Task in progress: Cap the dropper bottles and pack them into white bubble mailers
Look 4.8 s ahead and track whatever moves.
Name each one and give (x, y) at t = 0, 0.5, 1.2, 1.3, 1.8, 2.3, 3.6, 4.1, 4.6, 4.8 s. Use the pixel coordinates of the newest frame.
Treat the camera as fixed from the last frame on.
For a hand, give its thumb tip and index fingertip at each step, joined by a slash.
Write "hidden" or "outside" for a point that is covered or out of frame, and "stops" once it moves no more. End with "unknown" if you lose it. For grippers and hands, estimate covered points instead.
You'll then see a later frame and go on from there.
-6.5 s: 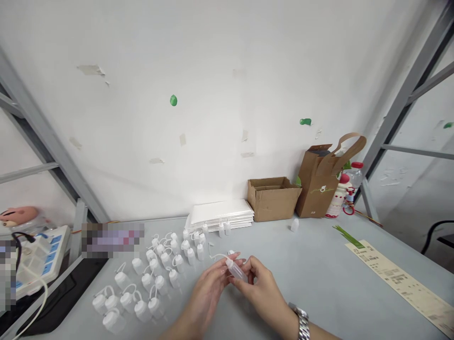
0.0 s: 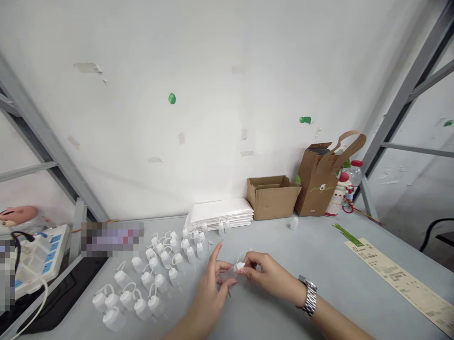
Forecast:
white nozzle cap: (240, 266) (244, 273) (241, 269) (241, 269) (241, 269) (238, 273) (233, 257) (240, 264) stops
left hand: (232, 277)/(220, 244) (234, 280)/(228, 248) (232, 279)/(227, 249) (233, 278)/(227, 249) (230, 277)/(228, 250) (227, 281)/(233, 257) (228, 258)/(224, 246) (234, 267)/(230, 251) stops
right hand: (237, 268)/(245, 278) (248, 274)/(244, 276) (241, 272)/(245, 275) (242, 273)/(242, 272) (242, 269)/(241, 271) (234, 260)/(246, 283) (248, 240)/(256, 256) (246, 243)/(253, 260) stops

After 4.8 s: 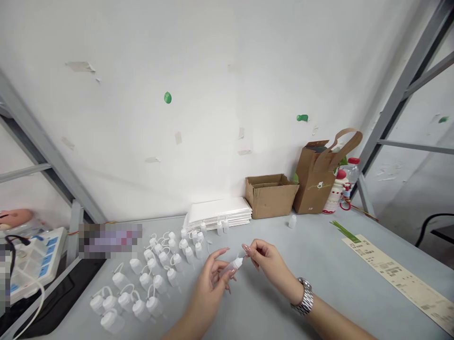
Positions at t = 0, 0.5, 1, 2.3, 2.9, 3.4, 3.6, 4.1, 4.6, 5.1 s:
small translucent dropper bottle: (232, 267) (232, 270) (233, 273) (241, 229) stops
white nozzle cap: (238, 263) (239, 265) (239, 268) (241, 224) stops
small translucent dropper bottle: (292, 221) (292, 221) (292, 221) (292, 221) (290, 221) (247, 251) (246, 256) (249, 255) hidden hidden
thin white cap tether with ring: (209, 243) (209, 243) (209, 243) (209, 243) (218, 245) (226, 247) stops
left hand: (232, 266)/(227, 252) (234, 270)/(229, 255) (235, 273)/(231, 257) (228, 275)/(233, 271) (224, 273)/(218, 246) (223, 276)/(223, 248) (224, 272)/(226, 254) (230, 273)/(226, 258) (235, 280)/(239, 259) (236, 283)/(240, 259)
right hand: (244, 244)/(250, 259) (244, 248)/(249, 262) (242, 252)/(250, 266) (260, 214)/(260, 210) (279, 218)/(283, 224) (244, 250)/(240, 251) (243, 256)/(237, 255) (244, 254)/(239, 256) (242, 257)/(237, 247) (244, 261)/(237, 258)

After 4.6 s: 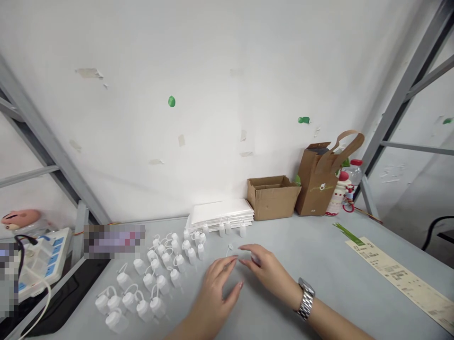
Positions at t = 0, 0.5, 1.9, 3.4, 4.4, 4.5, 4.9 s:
small translucent dropper bottle: hidden hidden (255, 252) hidden (255, 261) (256, 256) (242, 266)
thin white cap tether with ring: (231, 247) (231, 247) (235, 255) (235, 254) (229, 265) (227, 262) (224, 260)
left hand: (238, 281)/(241, 260) (239, 285)/(243, 261) (234, 275)/(233, 256) (233, 275)/(236, 258) (227, 257)/(231, 260) (225, 255)/(230, 259) (219, 253)/(224, 254)
right hand: (244, 258)/(239, 249) (246, 262)/(239, 260) (251, 250)/(245, 250) (247, 259)/(235, 252) (245, 259)/(238, 247) (245, 254)/(239, 249) (237, 273)/(231, 269)

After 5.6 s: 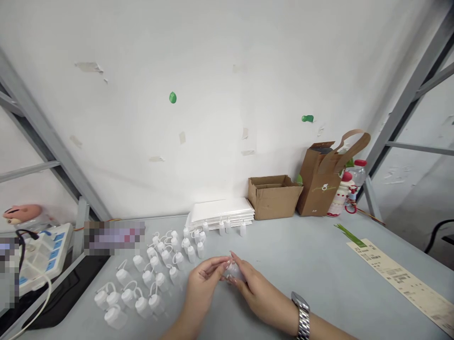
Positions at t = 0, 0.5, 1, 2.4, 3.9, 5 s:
thin white cap tether with ring: (226, 265) (223, 263) (221, 260) (224, 247) (227, 252) (225, 270)
right hand: (233, 279)/(227, 254) (231, 279)/(223, 271) (229, 276)/(236, 282) (232, 272)/(232, 284) (229, 279)/(232, 279) (231, 278)/(240, 281)

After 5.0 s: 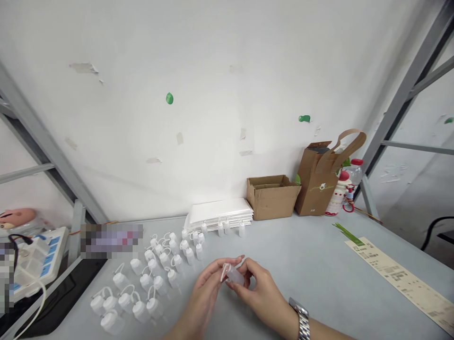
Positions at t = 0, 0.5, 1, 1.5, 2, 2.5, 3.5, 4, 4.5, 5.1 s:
thin white cap tether with ring: (223, 272) (221, 265) (218, 266) (215, 269) (215, 267) (217, 263) (217, 262) (218, 261) (218, 260) (219, 257)
left hand: (227, 266)/(236, 261) (228, 264)/(235, 257) (225, 264)/(235, 253) (225, 269)/(234, 253) (224, 270)/(235, 255) (228, 275)/(238, 257) (227, 268)/(237, 264) (228, 270)/(237, 260) (226, 269)/(236, 255) (224, 266)/(234, 254)

